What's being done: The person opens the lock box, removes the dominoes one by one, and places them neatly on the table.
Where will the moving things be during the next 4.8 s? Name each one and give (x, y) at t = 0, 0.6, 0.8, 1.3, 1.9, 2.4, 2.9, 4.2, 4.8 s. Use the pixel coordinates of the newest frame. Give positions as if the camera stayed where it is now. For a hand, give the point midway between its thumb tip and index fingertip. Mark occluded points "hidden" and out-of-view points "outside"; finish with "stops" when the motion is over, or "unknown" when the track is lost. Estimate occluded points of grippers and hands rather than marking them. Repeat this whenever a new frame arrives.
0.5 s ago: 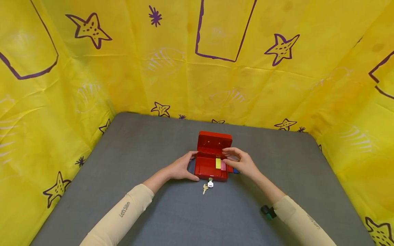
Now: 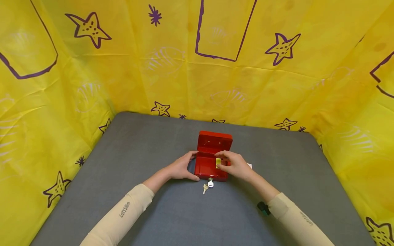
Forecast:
yellow domino: (219, 163) (218, 165) (217, 165) (213, 166) (213, 165) (212, 164) (214, 161) (245, 161) (256, 167)
right hand: (214, 163) (214, 167) (213, 167) (208, 168) (209, 168) (210, 166) (213, 163) (245, 163) (255, 168)

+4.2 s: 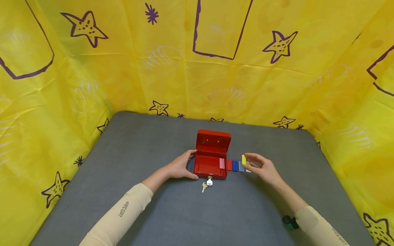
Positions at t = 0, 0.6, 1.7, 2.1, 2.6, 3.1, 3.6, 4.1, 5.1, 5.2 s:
yellow domino: (244, 159) (255, 165) stops
right hand: (243, 161) (254, 166) (254, 168) (252, 165) (249, 160) (242, 156) (230, 156) (220, 158) (219, 166) (219, 167)

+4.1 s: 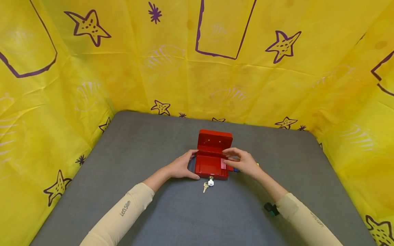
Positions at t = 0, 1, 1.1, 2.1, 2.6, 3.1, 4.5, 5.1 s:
pink domino: (223, 164) hidden hidden (214, 165) (214, 163) (214, 163) (217, 156) (232, 156)
right hand: (222, 158) (220, 166) (221, 167) (209, 167) (209, 165) (210, 166) (217, 157) (232, 157)

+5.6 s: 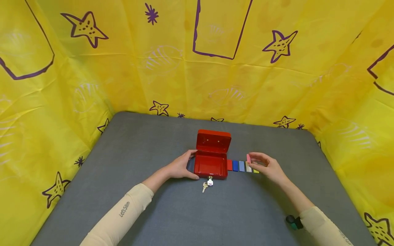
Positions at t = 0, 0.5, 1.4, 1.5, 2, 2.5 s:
pink domino: (249, 159) (261, 164) (266, 167) (265, 167) stops
right hand: (248, 161) (261, 166) (265, 168) (264, 169) stops

